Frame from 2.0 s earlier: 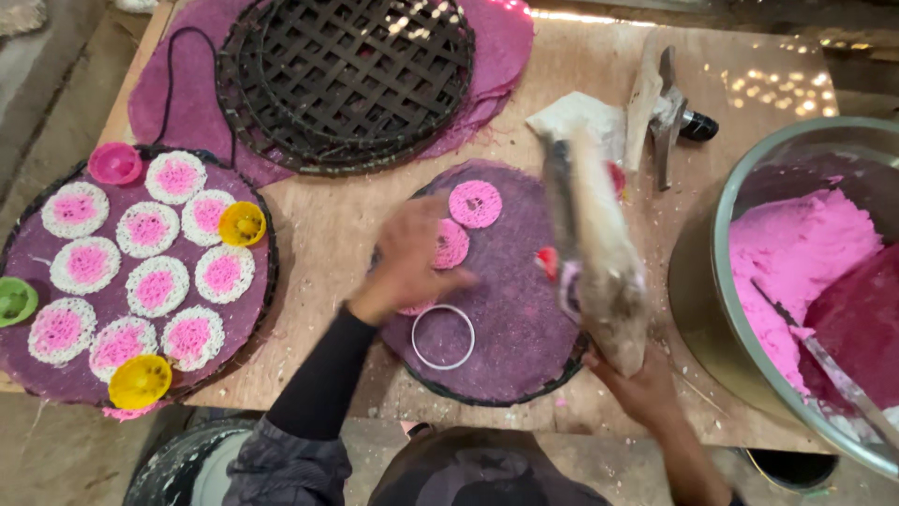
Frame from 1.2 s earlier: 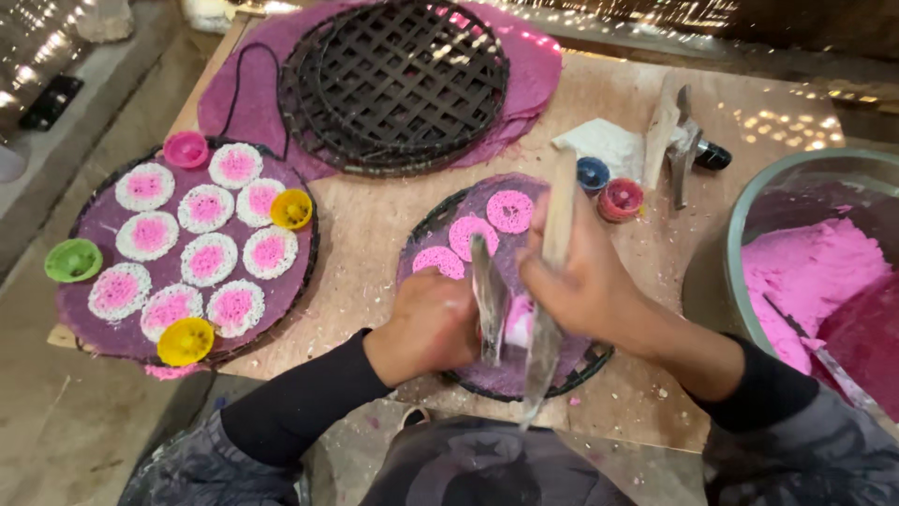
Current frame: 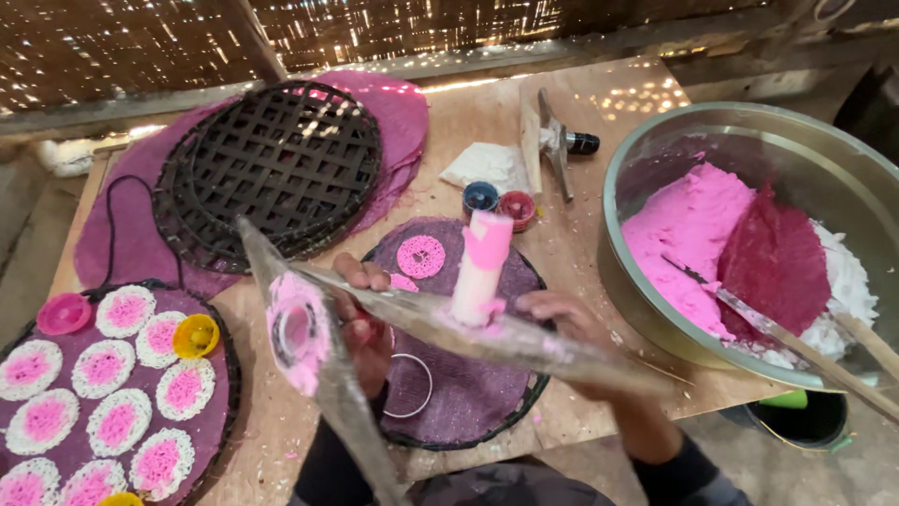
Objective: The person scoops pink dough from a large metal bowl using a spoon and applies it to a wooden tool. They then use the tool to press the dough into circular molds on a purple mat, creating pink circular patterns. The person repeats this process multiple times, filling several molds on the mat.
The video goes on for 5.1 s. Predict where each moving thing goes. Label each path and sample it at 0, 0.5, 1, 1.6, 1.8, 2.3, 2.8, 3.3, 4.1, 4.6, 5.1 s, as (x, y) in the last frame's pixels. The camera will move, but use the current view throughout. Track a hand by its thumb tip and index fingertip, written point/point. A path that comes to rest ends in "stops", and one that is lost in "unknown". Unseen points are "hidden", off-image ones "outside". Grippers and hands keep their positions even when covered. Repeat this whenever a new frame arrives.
wooden press handle with dough barrel and red nozzle: (299, 335) (343, 344) (406, 366) (441, 372) (441, 361) (452, 352) (532, 302) (473, 284) (433, 262) (390, 272) (335, 322)
wooden press handle with white plunger: (480, 326) (500, 349) (463, 262) (457, 263) (453, 255) (469, 254) (492, 231) (420, 226) (389, 224) (424, 219) (506, 387)
long narrow spatula with wooden handle: (770, 330) (770, 330) (739, 301) (781, 236) (750, 244) (787, 339) (721, 367) (611, 384) (554, 391) (690, 299) (722, 316)
left hand: (377, 327)/(365, 308) (401, 312)/(399, 297) (425, 328)/(382, 295) (433, 312)/(419, 308) (434, 308)/(426, 304) (442, 310)/(424, 286) (518, 283)/(498, 258) (470, 279)/(450, 263) (447, 255)/(412, 240) (421, 258)/(379, 246) (387, 351)/(377, 319)
right hand: (550, 348)/(542, 299) (552, 330)/(542, 325) (729, 313)/(740, 295) (747, 239)/(742, 230) (729, 252)/(720, 238) (720, 326)/(715, 312) (761, 407)/(749, 364) (619, 405)/(593, 364) (554, 398)/(545, 364) (696, 338)/(692, 331) (512, 332)/(507, 298)

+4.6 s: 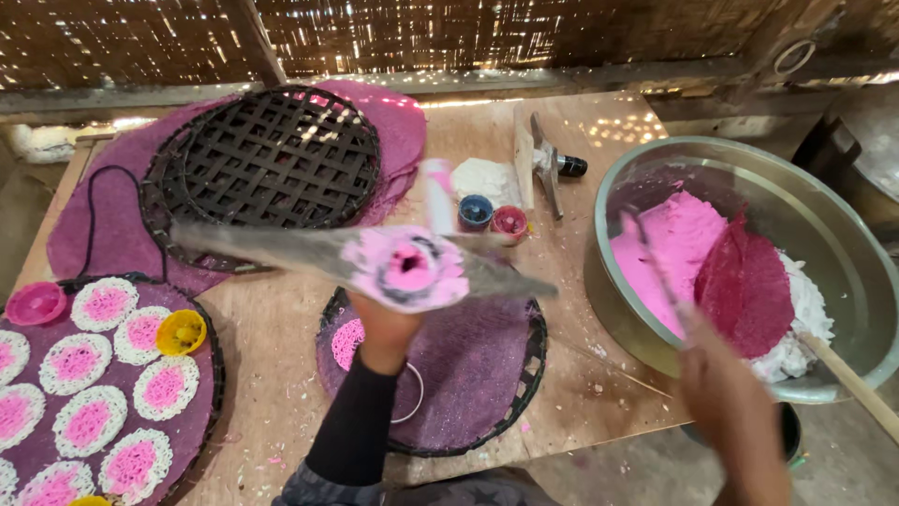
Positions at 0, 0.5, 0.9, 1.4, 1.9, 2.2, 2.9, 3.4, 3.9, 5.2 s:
wooden press handle with dough barrel and red nozzle: (405, 267) (362, 308) (388, 354) (415, 405) (363, 387) (366, 398) (384, 407) (369, 398) (377, 409) (338, 383)
wooden press handle with white plunger: (441, 218) (510, 385) (520, 326) (442, 371) (420, 331) (391, 354) (400, 370) (383, 368) (386, 381) (349, 340)
long narrow spatula with wooden handle: (678, 309) (711, 324) stops
left hand: (436, 256)/(394, 242) (413, 338)/(402, 307) (419, 359)/(383, 340) (448, 428)/(419, 411) (187, 366)/(227, 284) (180, 402)/(230, 366) (234, 379)/(257, 393) (231, 364)/(251, 386) (242, 375)/(261, 391) (378, 363)/(349, 331)
right hand: (684, 346)/(680, 339) (519, 331)/(512, 300) (532, 319)/(497, 292) (445, 412)/(439, 326) (474, 347)/(466, 385) (464, 336)/(481, 372) (459, 362)/(489, 363) (438, 371)/(473, 365) (440, 380)/(484, 380) (417, 382)/(412, 365)

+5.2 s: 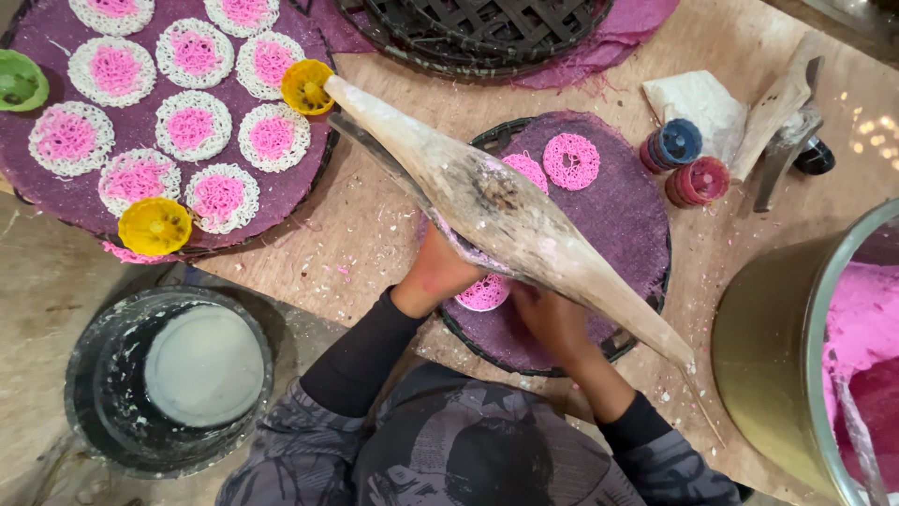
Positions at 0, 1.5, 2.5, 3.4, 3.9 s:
wooden press handle with dough barrel and red nozzle: (464, 246) hidden (559, 312) (539, 309) (520, 281)
wooden press handle with white plunger: (499, 211) (518, 250) (791, 405) (689, 274) (640, 312)
white plastic ring mold: (480, 284) hidden (550, 246) stops
left hand: (516, 254)/(503, 202) (548, 263)/(543, 219) (550, 341)/(546, 313) (607, 314)/(619, 273) (543, 290)/(586, 264)
right hand: (516, 284)/(521, 266) (774, 245)/(795, 173) (755, 359)/(822, 355) (761, 298)/(739, 293) (638, 324)/(636, 284)

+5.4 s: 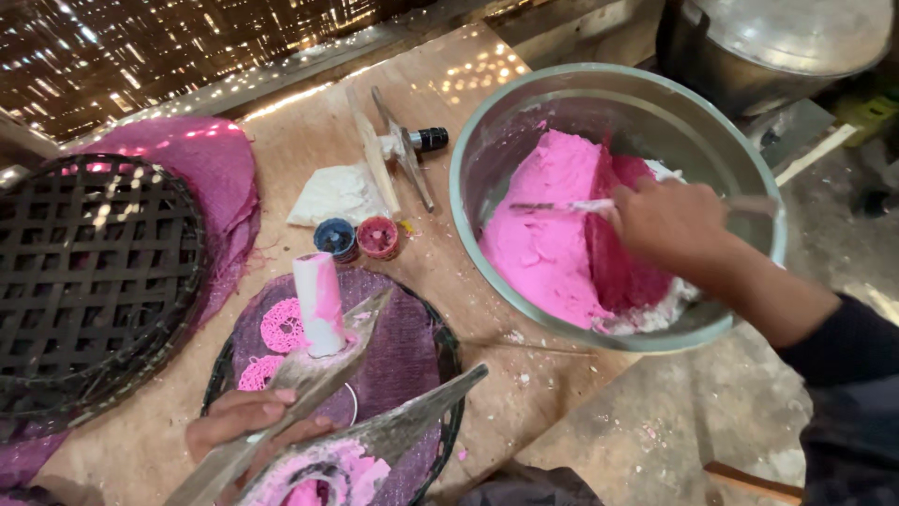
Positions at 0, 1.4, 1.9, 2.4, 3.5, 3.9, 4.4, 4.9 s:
wooden press handle with dough barrel and red nozzle: (320, 485) (374, 388) (422, 369) (363, 346) (216, 425) (334, 459) (356, 466) (299, 437)
wooden press handle with white plunger: (326, 354) (315, 315) (342, 315) (284, 313) (401, 463) (468, 382) (364, 447) (312, 397)
long narrow spatula with wooden handle: (639, 207) (644, 236) (609, 366) (569, 400) (593, 288) stops
left hand: (309, 468)/(265, 411) (362, 351)/(343, 345) (410, 346)/(410, 326) (364, 321)/(317, 312) (281, 382)/(276, 358) (360, 456)/(323, 437) (405, 490)/(375, 469) (43, 476)/(128, 404)
right hand: (618, 217)/(635, 211) (625, 253)/(599, 237) (566, 374)/(508, 343) (582, 417)/(572, 397) (453, 408)/(443, 368) (460, 404)/(441, 354) outside/(365, 405) (393, 368)/(410, 389)

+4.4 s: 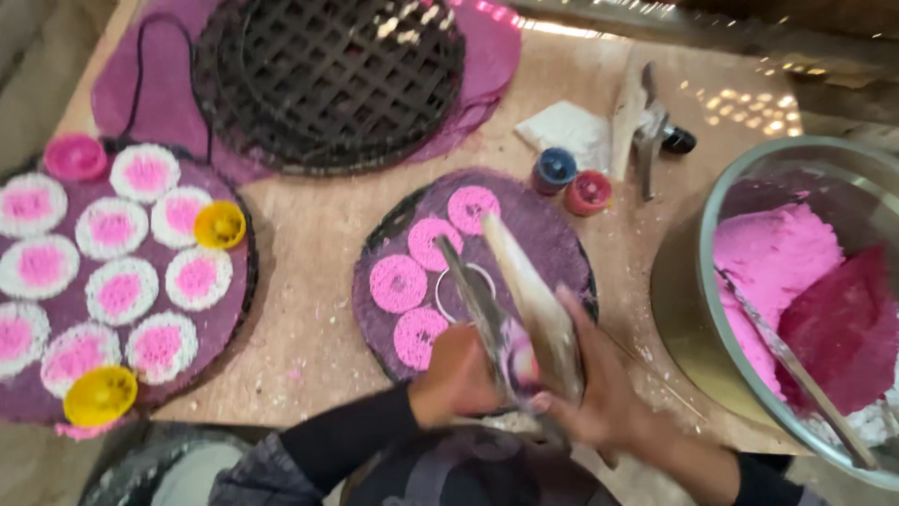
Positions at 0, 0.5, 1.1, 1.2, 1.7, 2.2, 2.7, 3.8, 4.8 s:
wooden press handle with dough barrel and red nozzle: (501, 344) (475, 291) (459, 301) (463, 304) (471, 292) (458, 307) (492, 289) (411, 277) (403, 277)
wooden press handle with white plunger: (548, 330) (507, 267) (482, 279) (488, 283) (493, 270) (479, 289) (528, 275) (435, 245) (424, 243)
left hand: (537, 388)/(515, 357) (316, 188)/(402, 175) (343, 206)/(358, 239) (350, 212)/(363, 241) (363, 203)/(371, 238) (345, 228)/(353, 254) (346, 229)/(427, 194) (468, 279)/(451, 242) (454, 271)/(436, 240)
right hand: (538, 396)/(569, 299) (566, 290)/(547, 319) (525, 298)/(542, 322) (526, 297)/(550, 320) (532, 290)/(562, 300) (518, 302)/(559, 326) (561, 306)/(567, 307) (496, 297)/(487, 268) (485, 323)/(490, 277)

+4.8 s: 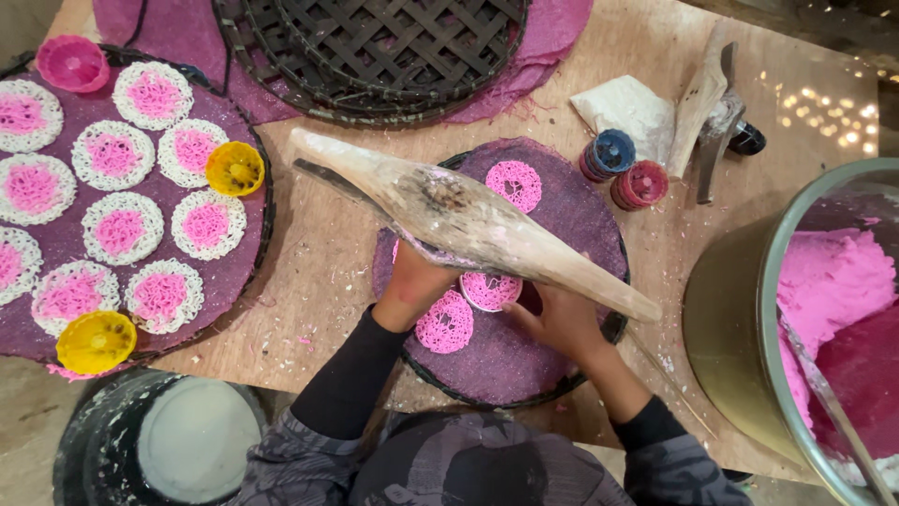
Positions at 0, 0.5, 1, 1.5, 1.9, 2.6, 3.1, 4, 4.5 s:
wooden press handle with dough barrel and red nozzle: (428, 249) (419, 246) (406, 269) (460, 318) (634, 255) (587, 286) (532, 308) (484, 316) (513, 383)
wooden press handle with white plunger: (457, 214) (449, 212) (428, 235) (501, 299) (684, 246) (616, 295) (567, 298) (738, 416) (694, 264)
white plastic ring mold: (490, 282) (488, 283) (524, 333) (516, 379) (516, 379) (516, 379) (516, 379) hidden hidden
round woven tray with purple mat and pink dough rounds: (500, 273) (500, 273) (500, 273) (500, 273) (504, 270) (500, 272) (528, 285) stops
left hand: (486, 250)/(470, 212) (484, 256)/(472, 220) (463, 271)/(442, 226) (513, 345)/(497, 282) (463, 409)/(461, 387) (401, 371)/(414, 354) (510, 346)/(495, 254) (480, 353)/(466, 322) (577, 418)/(596, 361)
right hand: (506, 306)/(519, 258) (489, 320)/(508, 258) (521, 361)/(528, 287) (567, 374)/(562, 320) (600, 331)/(607, 324) (584, 362)/(591, 352) (559, 386)/(568, 361) (740, 357)/(758, 364) (708, 235)/(692, 233)

